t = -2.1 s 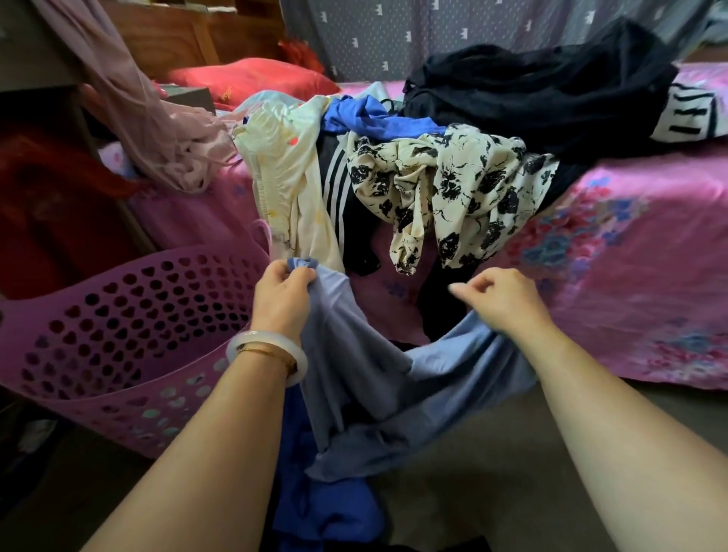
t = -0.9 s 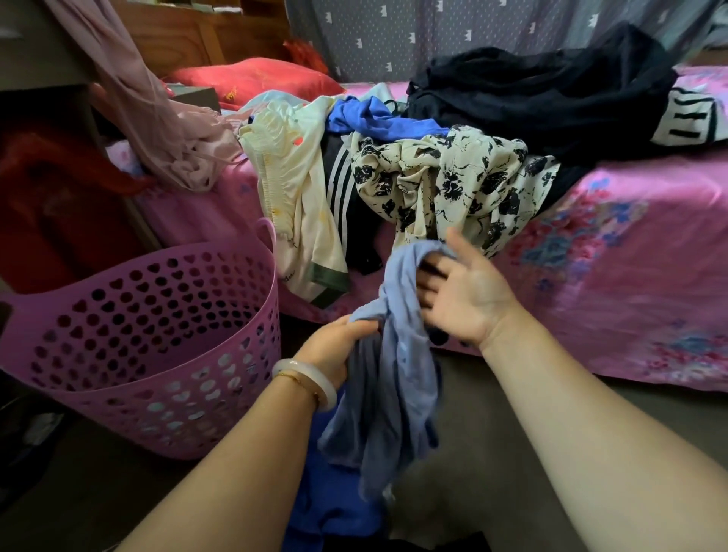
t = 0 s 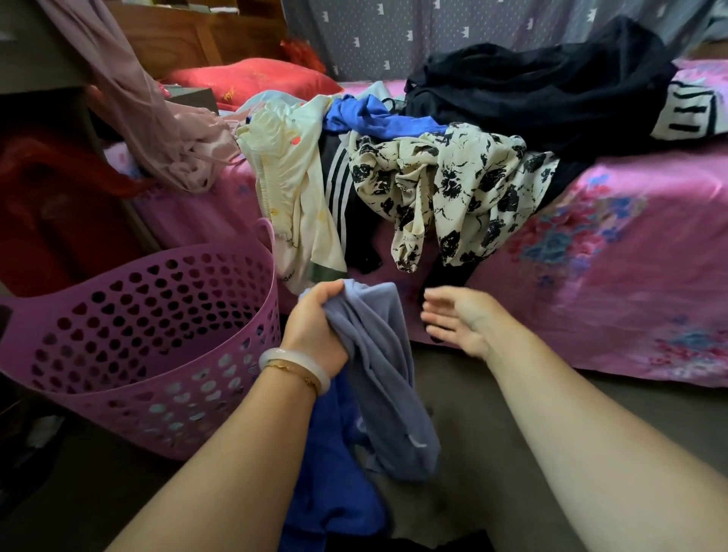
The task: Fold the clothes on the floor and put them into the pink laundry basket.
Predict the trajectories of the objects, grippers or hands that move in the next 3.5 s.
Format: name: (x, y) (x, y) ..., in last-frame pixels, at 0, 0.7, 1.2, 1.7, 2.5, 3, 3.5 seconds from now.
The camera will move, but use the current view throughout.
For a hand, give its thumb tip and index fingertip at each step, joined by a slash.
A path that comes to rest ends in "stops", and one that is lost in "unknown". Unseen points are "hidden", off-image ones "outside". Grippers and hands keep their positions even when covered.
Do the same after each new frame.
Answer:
light periwinkle shirt: (383, 370) (396, 380) (400, 376) (400, 402) (403, 376) (395, 360) (402, 378)
left hand: (341, 284)/(367, 287) (345, 299)/(357, 287) (320, 326)/(304, 324) (276, 330)/(274, 324) (304, 358)/(302, 324) (291, 313)/(294, 328) (345, 337)/(345, 342)
right hand: (421, 294)/(419, 299) (441, 312)/(430, 315) (462, 301)/(444, 322) (472, 316)/(492, 313) (496, 307)/(488, 318) (442, 308)/(458, 306) (415, 318)/(416, 327)

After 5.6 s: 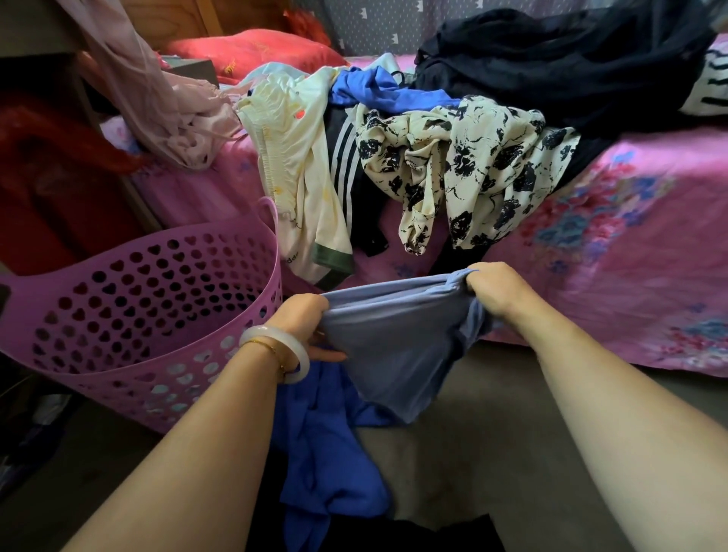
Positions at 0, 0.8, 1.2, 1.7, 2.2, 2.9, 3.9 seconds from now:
light periwinkle shirt: (398, 339) (406, 312) (397, 385) (378, 354) (337, 270) (149, 215) (199, 341)
royal blue shirt: (324, 444) (324, 444) (324, 444) (324, 444) (324, 444) (324, 444) (331, 388)
left hand: (330, 315)/(340, 313) (338, 292)/(367, 293) (348, 326)/(330, 305) (343, 324)/(316, 278) (260, 237)/(257, 248) (32, 149)/(31, 160) (319, 376)/(323, 365)
right hand: (473, 283)/(461, 290) (459, 261)/(417, 289) (416, 345)/(413, 346) (418, 337)/(403, 274) (407, 250)/(408, 233) (188, 178)/(213, 188) (327, 415)/(326, 417)

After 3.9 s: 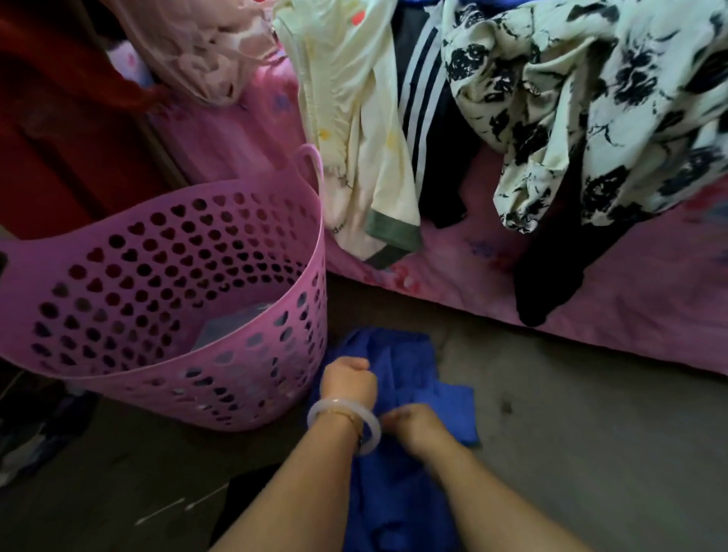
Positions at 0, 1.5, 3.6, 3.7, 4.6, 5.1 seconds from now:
left hand: (368, 379)/(374, 367) (473, 318)/(495, 337) (430, 221)/(436, 157) (425, 224)/(429, 160) (362, 305)/(350, 227) (295, 297)/(313, 266)
right hand: (377, 426)/(375, 427) (637, 213)/(575, 235) unknown

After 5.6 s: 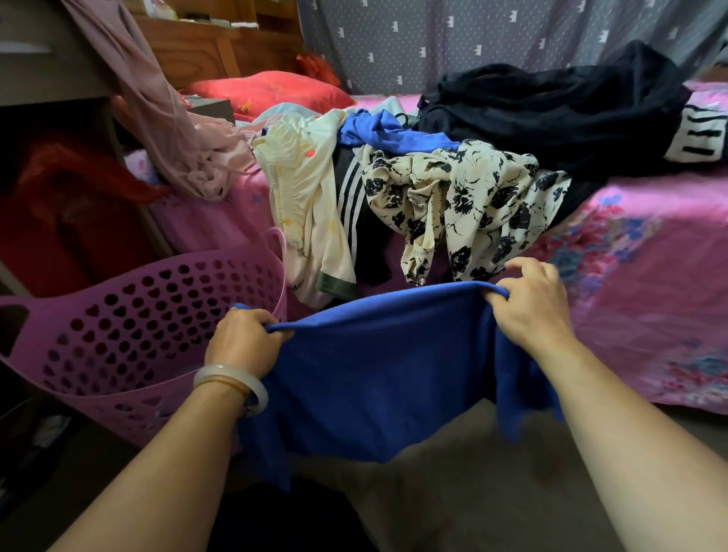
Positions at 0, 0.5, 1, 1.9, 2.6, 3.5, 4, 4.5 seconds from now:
royal blue shirt: (384, 364) (396, 348) (390, 408) (345, 415) (355, 395) (350, 379) (384, 355) (390, 372)
left hand: (289, 329)/(286, 335) (291, 312)/(283, 336) (368, 329)/(367, 344) (330, 334)/(349, 305) (327, 323)/(354, 302) (313, 322)/(341, 315) (304, 292)/(303, 305) (273, 286)/(316, 307)
right hand: (488, 289)/(491, 303) (497, 276)/(500, 293) (396, 313)/(392, 326) (407, 359)/(397, 328) (399, 339)/(401, 328) (416, 389)/(426, 373) (438, 283)/(448, 277) (424, 303)/(407, 314)

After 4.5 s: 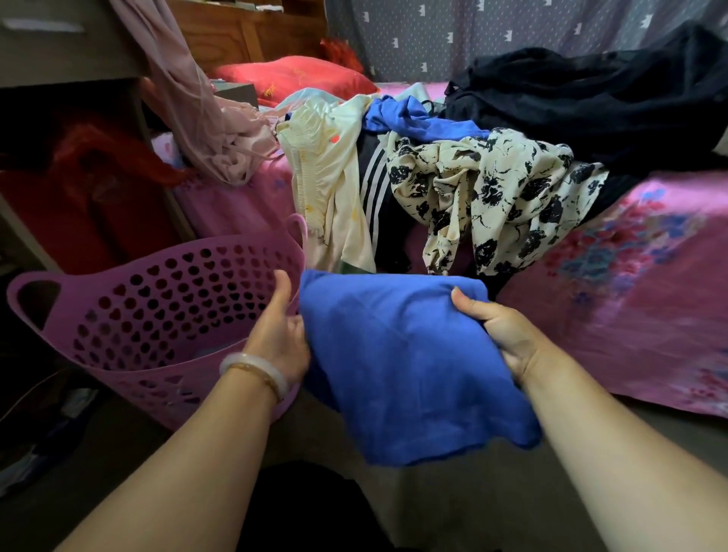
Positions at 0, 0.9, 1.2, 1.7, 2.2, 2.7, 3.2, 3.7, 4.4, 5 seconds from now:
royal blue shirt: (409, 364) (290, 275) (202, 243) (216, 353) stops
black pants: (313, 512) (313, 512) (313, 512) (313, 512) outside (408, 440) (390, 405) (427, 408) (417, 380) (427, 373)
left hand: (296, 272)/(337, 295) (214, 254)/(203, 247) (124, 222)/(107, 215) (187, 254)/(177, 226) (361, 410)/(366, 385) (407, 445)/(386, 365) (350, 333)/(343, 339) (412, 364)/(415, 335) (362, 289)/(362, 284) (327, 282)/(337, 295)
right hand: (448, 296)/(429, 306) (352, 243)/(347, 236) (263, 194)/(278, 191) (315, 258)/(317, 237) outside (399, 368)/(397, 376) (403, 376)/(394, 350) (420, 318)/(414, 323) (470, 321)/(459, 331) (440, 318)/(430, 279)

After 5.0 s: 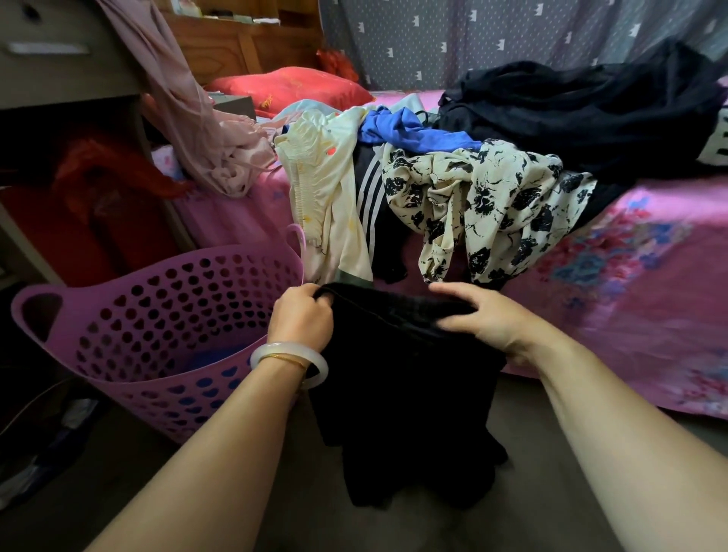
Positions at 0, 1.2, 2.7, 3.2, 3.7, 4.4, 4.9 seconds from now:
black pants: (407, 393) (417, 365) (380, 293) (382, 344) (392, 316) (288, 263) (164, 278)
left hand: (325, 292)/(334, 304) (374, 349)/(379, 308) (425, 331)/(400, 310) unknown
right hand: (435, 325)/(425, 287) (418, 314)/(395, 278) (378, 251)/(371, 253) (413, 319)/(406, 325) (415, 297)/(384, 304) (333, 229)/(297, 242) (191, 256)/(189, 264)

